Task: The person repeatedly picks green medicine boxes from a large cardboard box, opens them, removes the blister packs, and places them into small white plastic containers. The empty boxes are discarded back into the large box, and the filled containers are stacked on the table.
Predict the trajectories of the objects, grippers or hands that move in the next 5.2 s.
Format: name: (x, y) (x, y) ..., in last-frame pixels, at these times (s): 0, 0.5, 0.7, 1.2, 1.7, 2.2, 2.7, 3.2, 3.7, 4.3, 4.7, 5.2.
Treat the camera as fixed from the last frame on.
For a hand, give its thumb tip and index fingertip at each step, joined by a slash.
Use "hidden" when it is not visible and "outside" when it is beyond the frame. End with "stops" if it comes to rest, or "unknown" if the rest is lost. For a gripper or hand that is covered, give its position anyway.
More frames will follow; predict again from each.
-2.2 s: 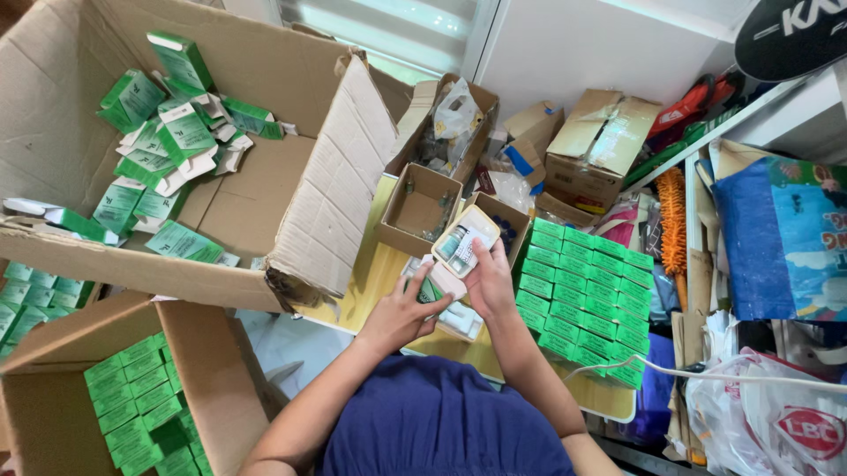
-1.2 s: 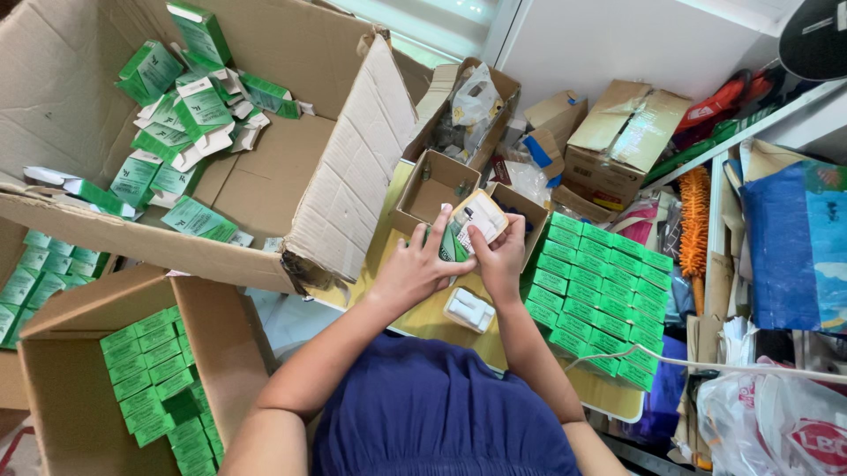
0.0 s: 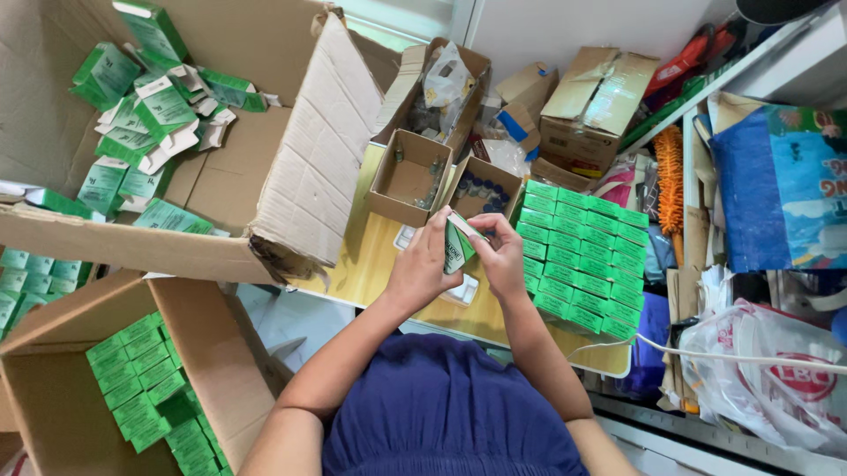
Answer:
green medicine box: (457, 246) (503, 240) (527, 249) (547, 297) (527, 301) (533, 281) stops
left hand: (458, 271)/(444, 206) (505, 268)/(500, 199) (528, 277)/(534, 204) (534, 310)/(556, 272) (510, 301)/(529, 284) (538, 323)/(573, 293) (547, 309)/(575, 286) (550, 306)/(578, 281) (552, 304)/(581, 281) (454, 265)/(443, 228) (383, 268)/(370, 248) (391, 208)/(399, 208)
right hand: (474, 232)/(473, 222) (524, 242)/(518, 225) (548, 260)/(544, 238) (562, 312)/(565, 280) (527, 322)/(549, 289) (630, 312)/(655, 344) (628, 299)/(661, 335) (629, 292)/(662, 328) (634, 293)/(667, 330) (517, 239)/(524, 237) (398, 252)/(402, 249) (396, 230)/(395, 237)

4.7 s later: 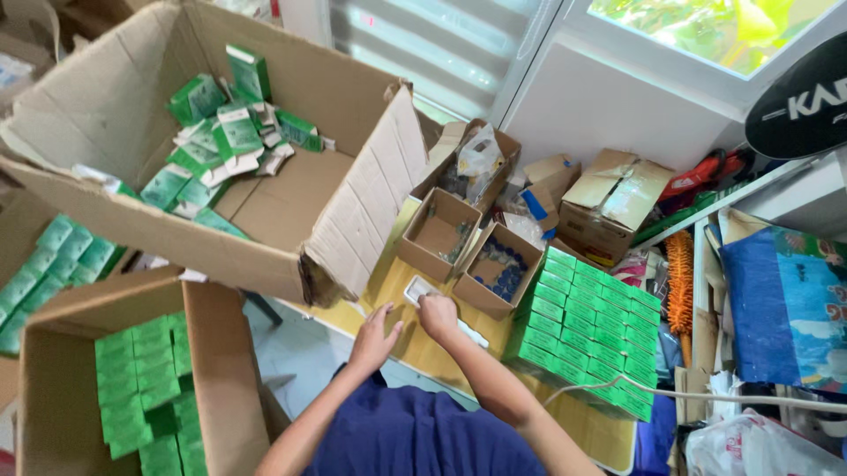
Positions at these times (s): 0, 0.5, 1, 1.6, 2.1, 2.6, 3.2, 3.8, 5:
white plastic tray: (420, 291) (419, 284) (432, 279) (427, 288) (423, 295) (410, 283) (407, 277) (410, 281) (424, 271)
white plastic tray: hidden hidden (439, 265) (477, 241) (481, 232) (485, 225) (485, 225) (485, 225) hidden
left hand: (403, 320)/(392, 299) (418, 264)/(425, 266) (433, 264)/(425, 266) (421, 269)/(406, 265) (418, 275)/(426, 269) (381, 257)/(411, 259) (379, 254)/(409, 257) (385, 257)/(410, 261) (429, 274)/(425, 250)
right hand: (417, 307)/(420, 305) (419, 285)/(417, 292) (452, 274)/(452, 279) (495, 249)/(496, 245) (459, 271)/(452, 260) (457, 245)/(464, 242) (462, 248)/(463, 249) (452, 239)/(453, 241) (494, 265)/(495, 252)

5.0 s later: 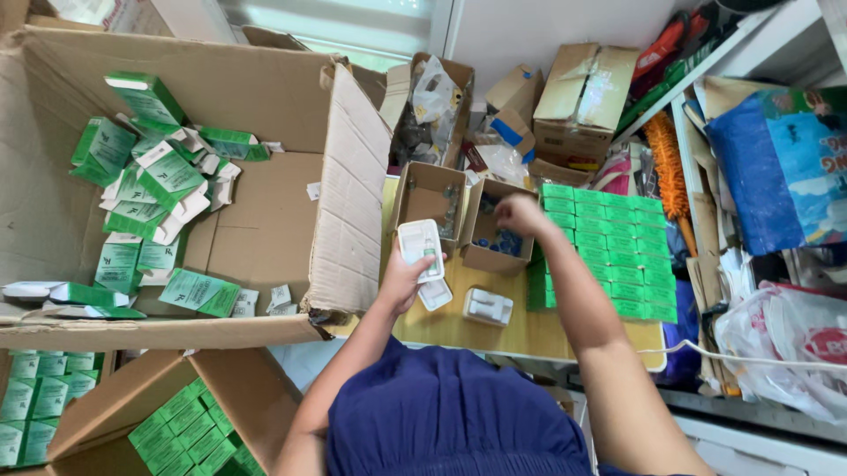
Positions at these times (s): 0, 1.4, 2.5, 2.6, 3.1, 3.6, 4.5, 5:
white plastic tray: (421, 250) (409, 222) (404, 168) (409, 167) (425, 180) (401, 185) (414, 194) (411, 185)
small glass ampoule: (430, 254) (420, 227) hidden hidden (428, 176) (404, 182) (419, 190) (418, 181)
blue-capped glass vial: hidden (402, 234) (397, 182) (402, 180) (415, 191) (391, 196) (404, 204) (401, 195)
bunch of folded paper leaflets: hidden hidden hidden hidden hidden (324, 234) (337, 292) (339, 293)
left hand: (433, 259)/(421, 234) (407, 222)/(401, 205) (274, 153)/(263, 149) (277, 153)/(271, 149) (292, 153)/(290, 151) (327, 241)/(332, 214) (323, 315)/(344, 302) (327, 313)/(344, 297)
right hand: (492, 225)/(489, 210) (449, 210)/(441, 197) (405, 172)/(401, 155) (408, 168)/(405, 153) (422, 182)/(425, 164) (398, 189)/(402, 172) (413, 193)/(419, 175) (412, 185)/(414, 171)

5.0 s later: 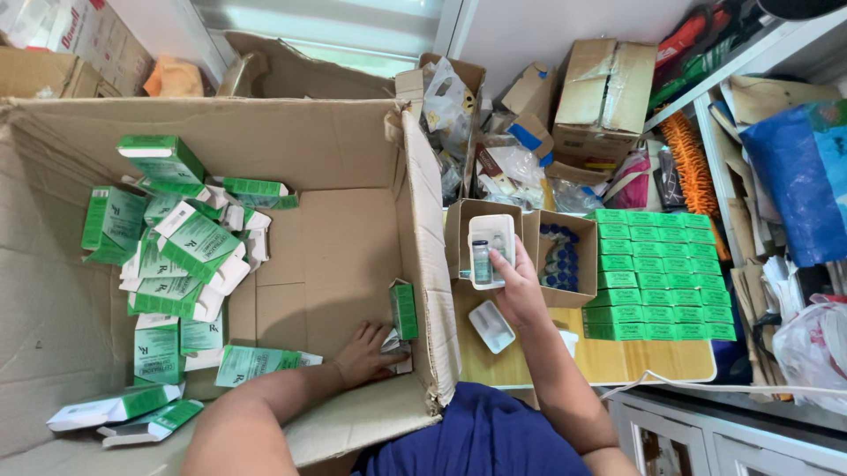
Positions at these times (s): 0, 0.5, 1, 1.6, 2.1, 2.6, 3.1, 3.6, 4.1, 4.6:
white plastic tray: (491, 250) (503, 248) (537, 247) (615, 268) (607, 303) (543, 319) (472, 366) (483, 362) (495, 287) (515, 270)
small glass ampoule: (498, 245) (512, 245) hidden hidden hidden hidden (484, 369) hidden hidden hidden
blue-capped glass vial: (480, 262) (493, 260) (525, 257) (605, 280) (598, 314) (539, 330) (469, 381) (480, 368) (492, 303) (503, 278)
bunch of folded paper leaflets: (396, 349) (398, 346) (355, 272) (519, 341) (512, 345) (514, 332) stops
left hand: (389, 375)/(405, 356) (398, 368)/(406, 348) (368, 283)/(359, 256) (528, 356)/(523, 336) (540, 329)/(511, 294) (509, 307)/(531, 298) (442, 363)/(462, 342) (478, 352)/(464, 338) (352, 280)/(324, 253) (229, 229)/(144, 250)
right hand: (493, 251)/(491, 232) (507, 251)/(503, 234) (540, 250)/(534, 230) (619, 273)/(612, 255) (611, 307)/(602, 288) (552, 323)/(538, 311) (502, 362)/(493, 345) (504, 366)/(507, 348) (508, 282)/(484, 272) (526, 264)/(517, 254)

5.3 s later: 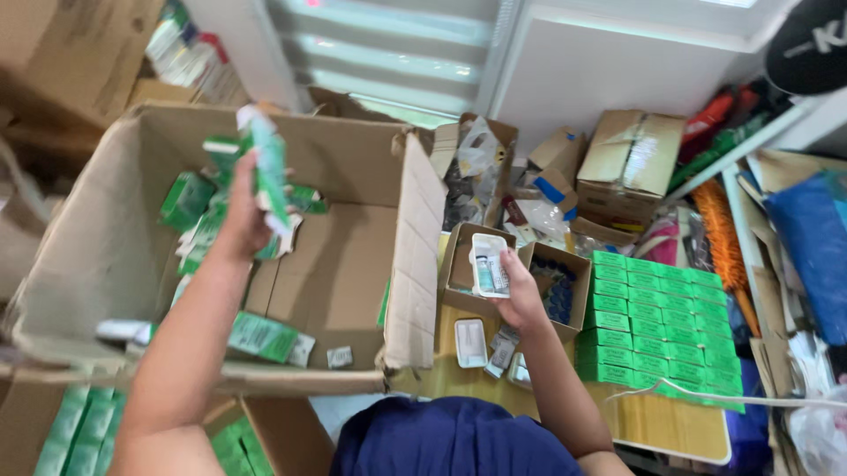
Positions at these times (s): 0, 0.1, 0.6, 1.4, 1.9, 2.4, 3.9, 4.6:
white plastic tray: (491, 266) (486, 277) (541, 363) (572, 406) (582, 418) (576, 420) (543, 348) (530, 381)
blue-capped glass vial: (484, 275) (482, 287) (545, 379) (573, 413) (584, 425) (578, 429) (529, 343) (517, 382)
green medicine box: (267, 172) (321, 191) (489, 358) (521, 428) (522, 438) (519, 436) (507, 385) (512, 419)
left hand: (252, 158)/(279, 158) (305, 190)/(323, 176) (475, 350)/(457, 302) (528, 415)/(511, 366) (527, 421)/(517, 383) (496, 444)/(499, 400) (515, 407)/(538, 391) (516, 441)/(542, 428)
right hand: (503, 252)/(487, 244) (497, 262)/(482, 243) (537, 353)/(519, 302) (559, 387)/(534, 370) (566, 403)/(537, 382) (562, 409)/(532, 387) (552, 349)/(570, 338) (524, 385)/(541, 352)

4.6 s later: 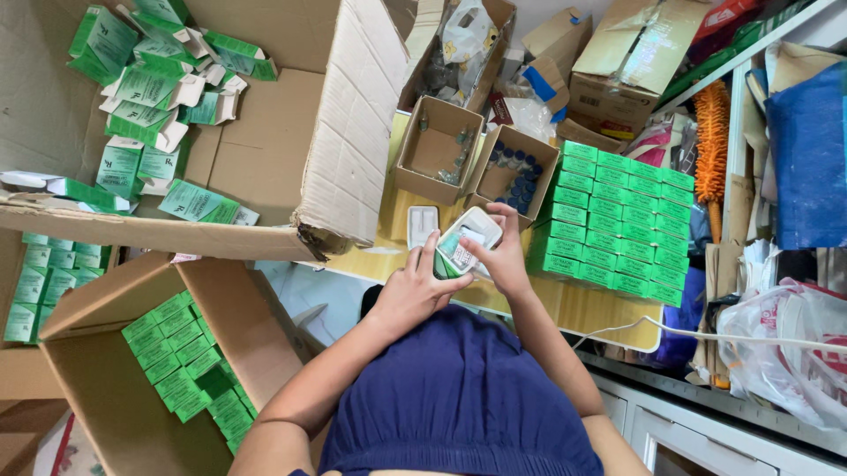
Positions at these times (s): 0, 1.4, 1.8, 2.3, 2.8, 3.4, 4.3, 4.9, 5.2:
stack of white plastic trays: hidden hidden hidden hidden (502, 265) (481, 262) (429, 216) (441, 210) (445, 221)
green medicine box: (443, 268) (450, 283) (452, 278) (509, 265) (556, 286) stops
left hand: (446, 290)/(471, 277) (459, 297)/(438, 245) (466, 298)/(433, 238) (510, 292)/(498, 232) (497, 270)/(497, 242) (428, 248)/(430, 240) (423, 233)/(426, 234) (426, 222)/(425, 227) (434, 222)/(431, 225)
right hand: (462, 242)/(485, 213) (464, 261)/(460, 232) (465, 271)/(454, 256) (522, 275)/(524, 241) (567, 302)/(565, 279) (458, 270)/(461, 250) (429, 227)/(433, 191) (438, 224)/(452, 187) (443, 224)/(446, 198)

